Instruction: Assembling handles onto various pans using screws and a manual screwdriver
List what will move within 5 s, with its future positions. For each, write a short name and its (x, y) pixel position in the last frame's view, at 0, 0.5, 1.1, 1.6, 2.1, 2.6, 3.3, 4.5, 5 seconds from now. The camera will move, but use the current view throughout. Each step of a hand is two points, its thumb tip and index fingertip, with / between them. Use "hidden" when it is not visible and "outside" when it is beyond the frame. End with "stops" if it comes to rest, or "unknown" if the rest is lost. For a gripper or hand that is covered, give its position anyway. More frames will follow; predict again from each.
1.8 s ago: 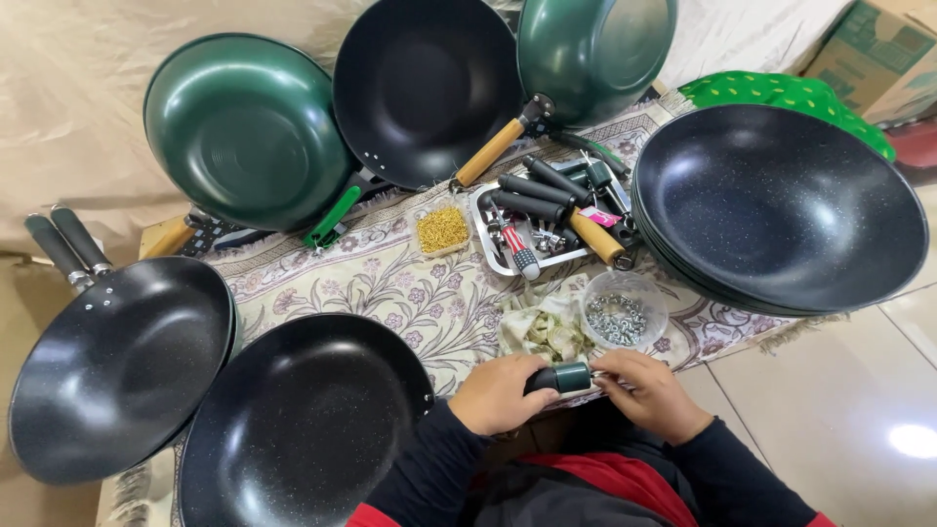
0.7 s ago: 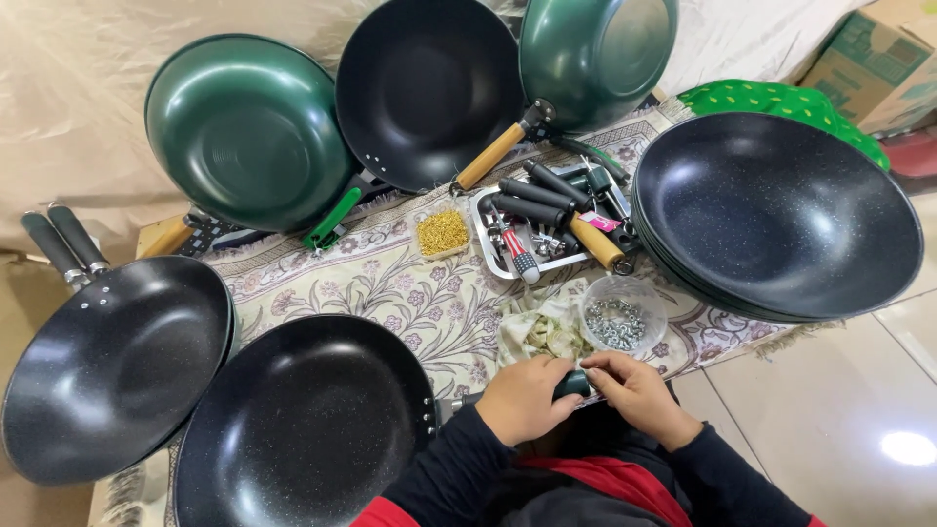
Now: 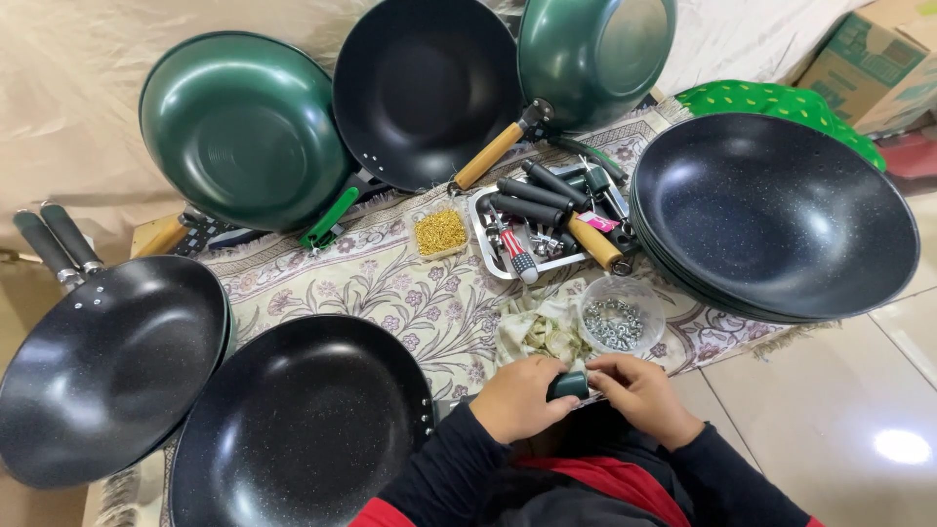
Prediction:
black speckled wok with dark green handle: (306, 432) (303, 433) (305, 433) (302, 434) (302, 434) (305, 435) (303, 442) (306, 453) (307, 457)
metal hanging-loop end screw: (590, 381) (589, 376) (589, 375) (591, 375) (590, 377) (591, 378) (595, 390) (603, 385) (591, 346)
left hand: (574, 403)/(566, 376) (571, 396)/(568, 365) (571, 398)/(565, 373) (570, 396)/(565, 366) (572, 399)/(568, 368) (541, 409)/(526, 394) (504, 425)/(492, 397) (474, 421)/(463, 412) (468, 444)/(457, 397)
right hand: (592, 377)/(588, 367) (596, 392)/(588, 377) (590, 369)/(582, 369) (595, 386)/(587, 371) (589, 369)/(586, 370) (589, 368)/(588, 374) (589, 405)/(584, 380) (602, 394)/(595, 378) (591, 357)/(583, 347)

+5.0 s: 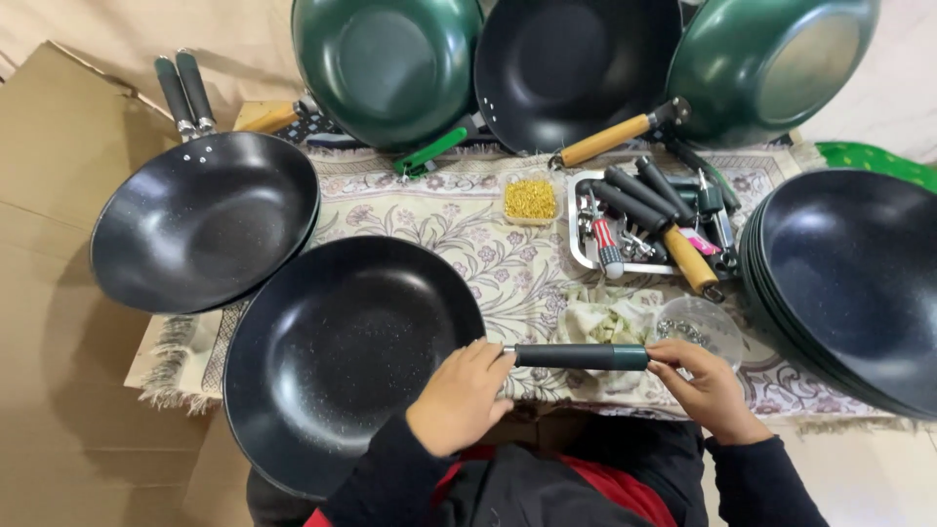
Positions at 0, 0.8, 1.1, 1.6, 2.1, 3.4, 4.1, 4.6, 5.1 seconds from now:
black speckled wok with dark green handle: (356, 363) (344, 340) (345, 328) (351, 314) (348, 319) (350, 366) stops
metal hanging-loop end screw: (651, 357) (619, 280) (619, 289) hidden hidden (620, 267) stops
small gold fastener: hidden hidden hidden hidden (548, 180) (581, 325) (591, 354) (593, 355) (590, 383)
left hand: (508, 405)/(512, 358) (512, 327)/(494, 312) (521, 319)/(492, 318) (523, 303)/(492, 305) (524, 292)/(498, 295) (577, 334)/(576, 334) (586, 370)/(583, 359) (573, 371)/(572, 371) (584, 381)/(581, 387)
right hand: (652, 366)/(646, 355) (587, 241)/(585, 238) (550, 210)/(550, 212) (545, 207)/(548, 216) (549, 184)/(551, 188) (587, 321)/(590, 330) (612, 329)/(608, 334) (617, 341)/(612, 348) (600, 390)/(589, 367)

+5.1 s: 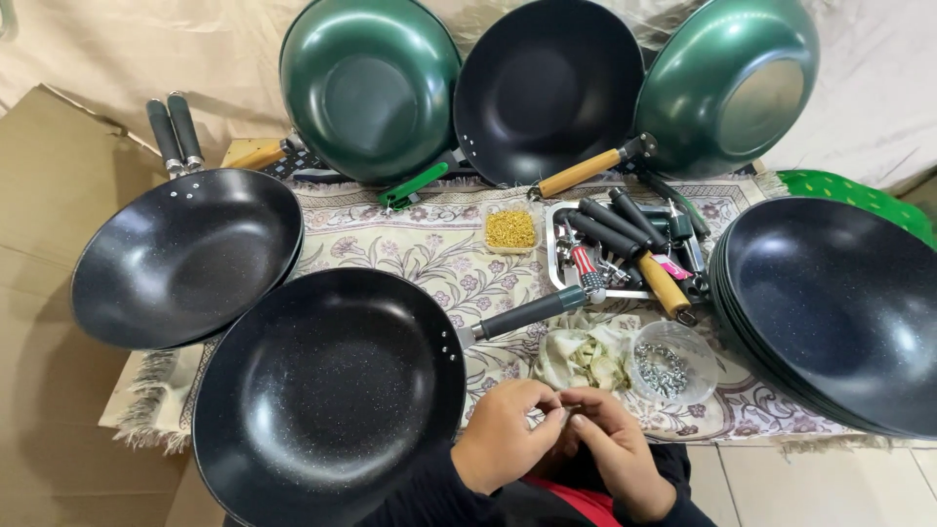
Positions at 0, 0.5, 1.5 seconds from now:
small gold fastener: (565, 411) (559, 423) (599, 395)
left hand: (558, 409)/(555, 415) (546, 427)/(550, 428) (573, 405)/(574, 408)
right hand: (576, 418)/(565, 395) (565, 425)/(557, 416) (609, 400)/(603, 395)

